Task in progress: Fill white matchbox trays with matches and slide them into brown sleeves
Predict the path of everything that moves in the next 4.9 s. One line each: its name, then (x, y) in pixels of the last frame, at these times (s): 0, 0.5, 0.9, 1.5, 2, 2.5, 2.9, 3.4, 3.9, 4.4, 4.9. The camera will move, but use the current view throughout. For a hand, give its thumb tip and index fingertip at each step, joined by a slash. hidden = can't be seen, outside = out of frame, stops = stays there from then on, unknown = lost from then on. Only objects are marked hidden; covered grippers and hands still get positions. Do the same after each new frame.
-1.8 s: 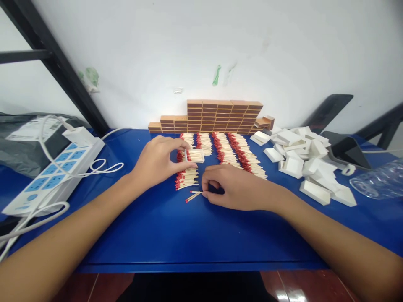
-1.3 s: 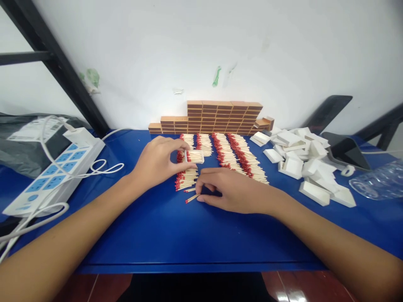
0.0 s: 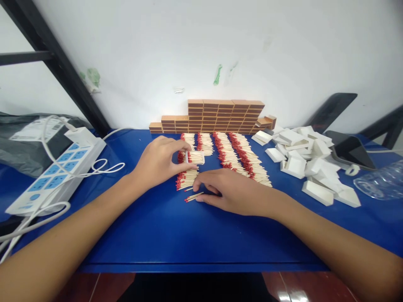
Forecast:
red-tipped match: (192, 200) (192, 200) (193, 202) (200, 162) hidden hidden hidden hidden hidden hidden hidden
pair of red-tipped matches: (191, 193) (191, 193) (191, 193) (191, 193) (192, 193) (195, 171) (202, 162) hidden hidden hidden hidden
left hand: (196, 167)/(190, 153) (196, 168)/(189, 152) (196, 167)/(189, 153) (202, 174)/(195, 157) (196, 165)/(188, 151) (196, 168)/(190, 154) (200, 175)/(195, 157) (195, 163)/(188, 151) stops
right hand: (198, 199)/(199, 198) (203, 197)/(202, 203) (201, 198)/(203, 202) (208, 163)/(208, 166) (202, 191)/(200, 192) (203, 177)/(203, 180) (208, 162)/(209, 164) (195, 189)/(193, 190) stops

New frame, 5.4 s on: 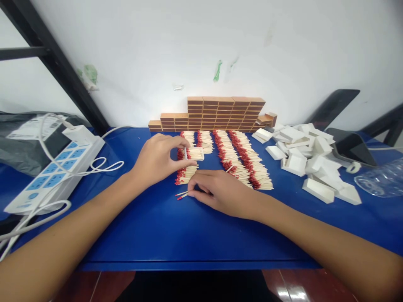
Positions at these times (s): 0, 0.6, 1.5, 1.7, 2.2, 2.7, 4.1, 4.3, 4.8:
white matchbox tray: (195, 154) (195, 155) (195, 158) (198, 159) (200, 161) (197, 156) (200, 160) (203, 162) (203, 163)
red-tipped match: (183, 197) (186, 198) (188, 195) (200, 164) (200, 160) hidden hidden hidden hidden
red-tipped match: (181, 194) (183, 193) (183, 193) (183, 193) (183, 193) (183, 194) (201, 154) hidden hidden
left hand: (196, 162)/(187, 150) (195, 164)/(188, 150) (194, 166)/(189, 152) (197, 169)/(191, 154) (203, 173)/(195, 157) (198, 163)/(190, 153) (201, 170)/(193, 153) (204, 173)/(197, 155) (205, 176)/(201, 154)
right hand: (191, 193)/(193, 197) (194, 190)/(197, 194) (196, 190)/(199, 193) (204, 163)/(207, 166) (206, 162)/(209, 164) (191, 191)/(192, 190) (209, 153)/(212, 156) (207, 157)/(209, 159) (205, 158)/(207, 159)

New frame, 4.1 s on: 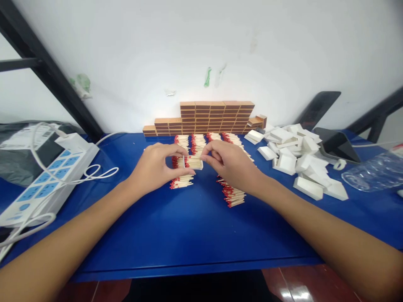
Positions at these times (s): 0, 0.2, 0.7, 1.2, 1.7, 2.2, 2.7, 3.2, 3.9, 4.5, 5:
white matchbox tray: (195, 163) (197, 165) (198, 166) (197, 165) (193, 159) (192, 158) (190, 156) (186, 148) (182, 147) hidden hidden
brown matchbox sleeve: (255, 120) (255, 120) (255, 120) (255, 120) (254, 120) (254, 120) (263, 111) (210, 132) (192, 144) (184, 152) (140, 118)
left hand: (196, 173)/(187, 157) (198, 176)/(191, 159) (199, 179)/(195, 158) (198, 177)/(193, 157) (193, 170)/(187, 154) (192, 168)/(186, 153) (190, 166)/(185, 152) (187, 155)/(180, 144) (188, 155)/(179, 143) (189, 161)/(184, 145) (142, 123)/(137, 115)
right hand: (203, 156)/(205, 159) (201, 160)/(203, 162) (199, 161)/(201, 161) (195, 164)/(199, 161) (233, 126)/(236, 131) (254, 124)/(252, 120) (264, 112)/(260, 111) (219, 138)/(215, 137) (206, 153)/(194, 152) (194, 166)/(183, 163) (205, 147)/(200, 142)

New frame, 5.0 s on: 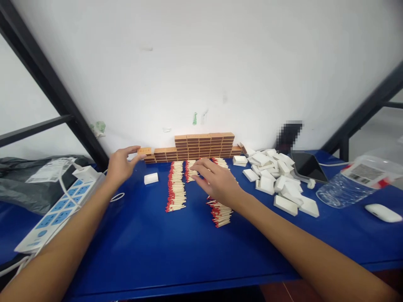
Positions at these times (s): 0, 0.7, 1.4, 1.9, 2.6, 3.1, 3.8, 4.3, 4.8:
white matchbox tray: (240, 160) (240, 160) (240, 160) (241, 160) (191, 186) (175, 171) (178, 177) (187, 187) (187, 188)
small bunch of red-tipped matches: hidden hidden hidden hidden hidden hidden (181, 201) (191, 188) (190, 189)
left hand: (146, 154)/(142, 148) (150, 156)/(145, 152) (154, 163)/(152, 158) (166, 171)/(165, 165) (190, 194)/(188, 176) (174, 178)/(171, 170) (176, 183)/(174, 173) (186, 194)/(184, 181) (187, 195)/(184, 183)
right hand: (195, 176)/(191, 172) (219, 153)/(218, 155) (248, 151)/(245, 151) (244, 162)/(239, 156) (194, 189)/(183, 179) (184, 206)/(185, 203) (186, 200)/(188, 202) (194, 188)/(196, 188) (195, 188)/(194, 190)

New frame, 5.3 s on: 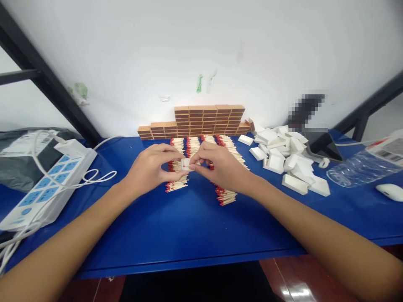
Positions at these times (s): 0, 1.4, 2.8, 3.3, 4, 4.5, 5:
white matchbox tray: (188, 164) (180, 156) (181, 153) (183, 157) (182, 157) (182, 158) (183, 161)
red-tipped match: hidden (181, 196) (180, 196) (184, 181) hidden hidden hidden
left hand: (186, 171)/(183, 160) (177, 163)/(175, 153) (177, 162)/(174, 151) (180, 166)/(177, 154) (179, 165)/(176, 154) (179, 164)/(176, 153) (181, 168)/(178, 157)
right hand: (193, 165)/(191, 167) (188, 172)/(191, 176) (189, 190)/(189, 189) (191, 178)/(192, 180) (193, 170)/(191, 171) (187, 185)/(187, 186) (194, 167)/(195, 168)

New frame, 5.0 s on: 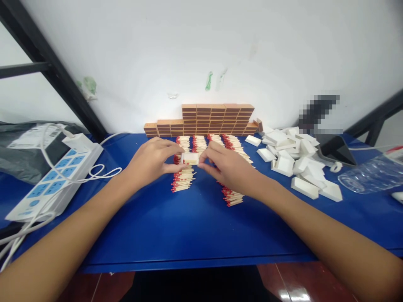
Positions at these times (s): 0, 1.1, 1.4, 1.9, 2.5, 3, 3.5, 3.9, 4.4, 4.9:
white matchbox tray: (190, 159) (190, 155) (190, 154) (189, 155) (197, 162) (188, 153) (189, 153) (191, 157) (194, 158) (191, 153)
red-tipped match: hidden hidden hidden hidden hidden hidden (186, 183) (194, 164) (195, 158) hidden
left hand: (188, 166)/(185, 154) (187, 162)/(184, 151) (186, 162)/(184, 150) (186, 162)/(184, 151) (195, 170)/(191, 158) (186, 158)/(181, 150) (186, 159)/(182, 150) (188, 163)/(184, 152) (191, 165)/(186, 153) (189, 160)/(183, 150)
right hand: (201, 165)/(201, 166) (196, 177)/(197, 178) (195, 178)/(195, 179) (198, 171)/(200, 175) (203, 163)/(202, 162) (194, 185)/(192, 183) (193, 182)/(194, 184) (202, 163)/(205, 165) (203, 158)/(207, 159) (203, 161)/(202, 163)

